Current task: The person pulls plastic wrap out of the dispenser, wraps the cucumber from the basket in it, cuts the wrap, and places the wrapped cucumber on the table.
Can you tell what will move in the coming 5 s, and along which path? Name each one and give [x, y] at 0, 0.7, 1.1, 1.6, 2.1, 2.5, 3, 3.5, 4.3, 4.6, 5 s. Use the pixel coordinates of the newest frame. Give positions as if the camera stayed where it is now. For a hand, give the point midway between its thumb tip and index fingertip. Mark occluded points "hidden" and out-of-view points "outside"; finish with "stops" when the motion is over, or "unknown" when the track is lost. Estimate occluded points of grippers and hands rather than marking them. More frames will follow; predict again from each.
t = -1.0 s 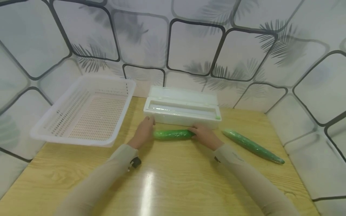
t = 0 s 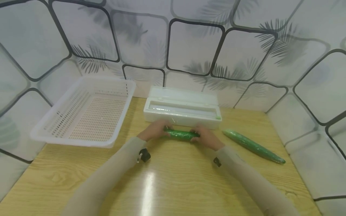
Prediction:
left hand: [172, 133] [175, 132] [174, 131] [178, 129] [174, 124] [170, 125] [169, 126] [165, 127] stops
right hand: [190, 136] [192, 133] [189, 132] [190, 131] [190, 131] [191, 130] stops

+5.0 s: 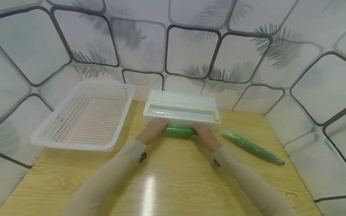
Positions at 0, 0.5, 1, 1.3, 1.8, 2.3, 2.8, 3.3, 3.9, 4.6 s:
left hand: [165, 128] [165, 126] [165, 129] [166, 129] [165, 129] [165, 128] [164, 130] [166, 131] [192, 123] [216, 119]
right hand: [191, 131] [191, 131] [194, 131] [195, 131] [194, 132] [194, 130] [195, 133] [197, 134] [216, 119] [210, 121]

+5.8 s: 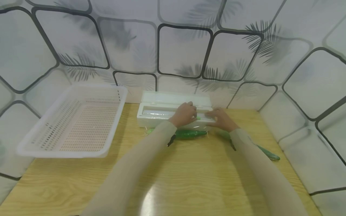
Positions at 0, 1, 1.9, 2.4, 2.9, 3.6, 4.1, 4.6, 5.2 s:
small green slide cutter: [197, 119] [198, 118] hidden hidden hidden hidden [141, 115] stops
left hand: [197, 118] [198, 116] [178, 116] [161, 115] [146, 116] [143, 117] [139, 115] [164, 126] [169, 132]
right hand: [205, 120] [200, 120] stops

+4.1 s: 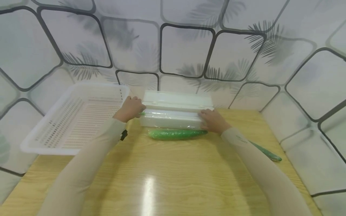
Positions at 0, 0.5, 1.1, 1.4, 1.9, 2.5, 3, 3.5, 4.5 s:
green cucumber in plastic wrap: [177, 134] [178, 133] [179, 137] [179, 141] [179, 148] [180, 146] [178, 144] [178, 141] [177, 138]
left hand: [141, 114] [166, 126] [171, 132] [170, 138] [167, 146] [168, 145] [158, 141] [157, 140] [157, 133]
right hand: [200, 118] [199, 118] [200, 119] [200, 120] [203, 118] [199, 148] [198, 145] [197, 144] [200, 139]

